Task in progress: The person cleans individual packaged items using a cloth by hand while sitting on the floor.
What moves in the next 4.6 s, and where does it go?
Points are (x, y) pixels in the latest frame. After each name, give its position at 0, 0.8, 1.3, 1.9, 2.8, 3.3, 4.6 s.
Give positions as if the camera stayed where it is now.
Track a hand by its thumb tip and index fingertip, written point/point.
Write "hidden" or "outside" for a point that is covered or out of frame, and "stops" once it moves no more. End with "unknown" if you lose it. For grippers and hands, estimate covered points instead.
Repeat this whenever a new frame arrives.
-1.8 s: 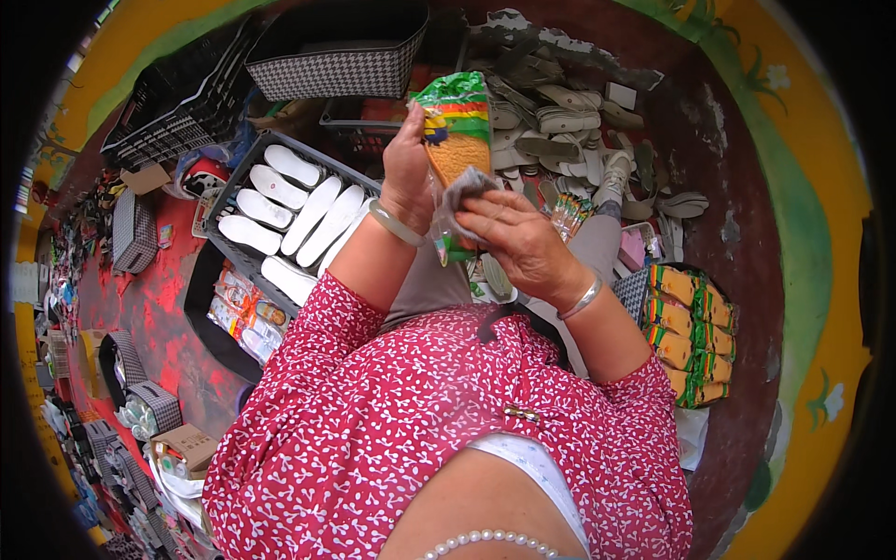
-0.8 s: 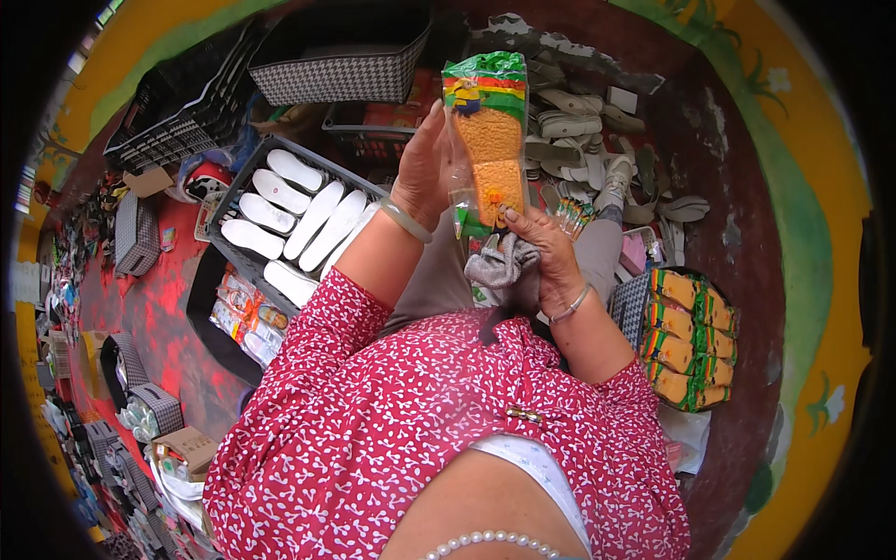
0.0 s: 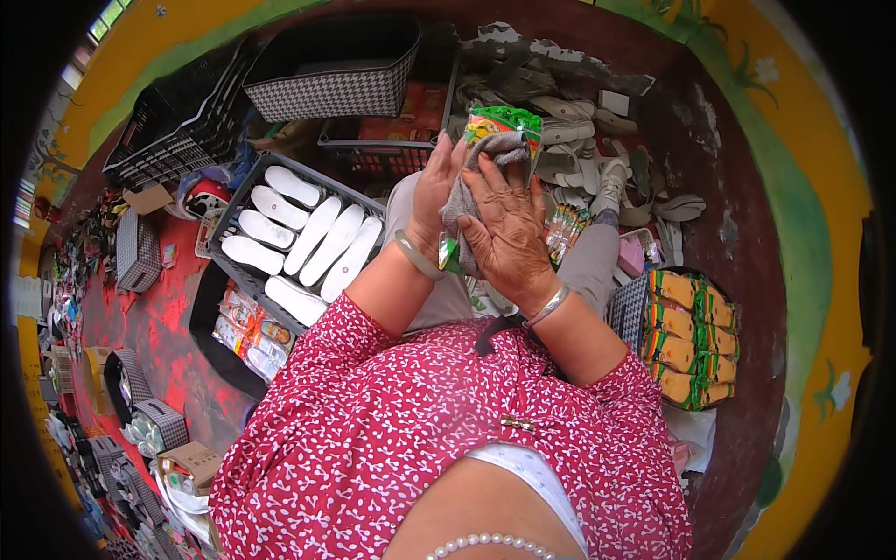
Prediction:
packaged orange insoles: (497, 151) (507, 227) (498, 248) (493, 210) (461, 175) (495, 215) (480, 187)
grey cloth: (473, 185) (566, 179) (523, 191) (586, 166) (452, 222) (526, 220) (543, 243)
left hand: (452, 136)/(502, 130) (514, 221)/(519, 160) (518, 229)/(534, 175) (483, 179)/(505, 155) (424, 132)/(471, 129) (493, 171)/(513, 154) (468, 153)/(485, 126)
right hand: (464, 217)/(475, 168) (586, 139)/(556, 138) (521, 166)/(532, 139) (626, 141)/(606, 132) (464, 267)/(447, 234) (526, 183)/(525, 155) (549, 196)/(529, 196)

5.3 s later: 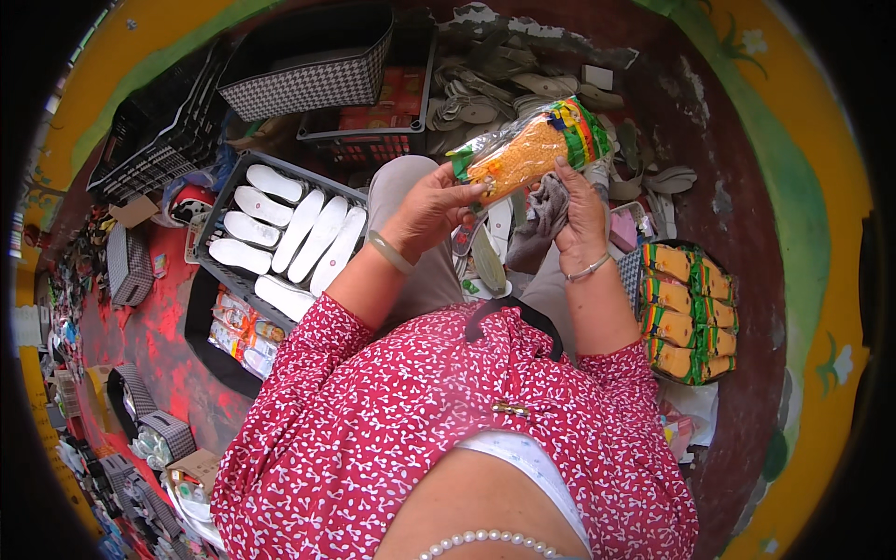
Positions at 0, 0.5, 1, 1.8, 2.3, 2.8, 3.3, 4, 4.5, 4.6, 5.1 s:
packaged orange insoles: (526, 155) (508, 173) (507, 175) (526, 175) (569, 167) (747, 312) (666, 367) (662, 367) (654, 364) stops
grey cloth: (539, 221) (515, 242) (557, 236) (525, 254) (532, 228) (511, 216) (504, 230) (501, 234) stops
left hand: (477, 186)/(486, 164) (462, 202)/(481, 172) (442, 202)/(457, 174) (477, 204)/(487, 175) (526, 243)/(534, 220) (500, 221)/(513, 212) (498, 230)/(505, 227) (493, 236)/(504, 231) stops
right hand: (561, 160)/(550, 164) (546, 178)/(530, 172) (585, 174)/(567, 173) (549, 190)/(532, 187) (579, 189)/(567, 181) (738, 327)/(738, 323) (666, 372)/(666, 376) (670, 357)/(688, 369) (650, 355)/(675, 359) stops

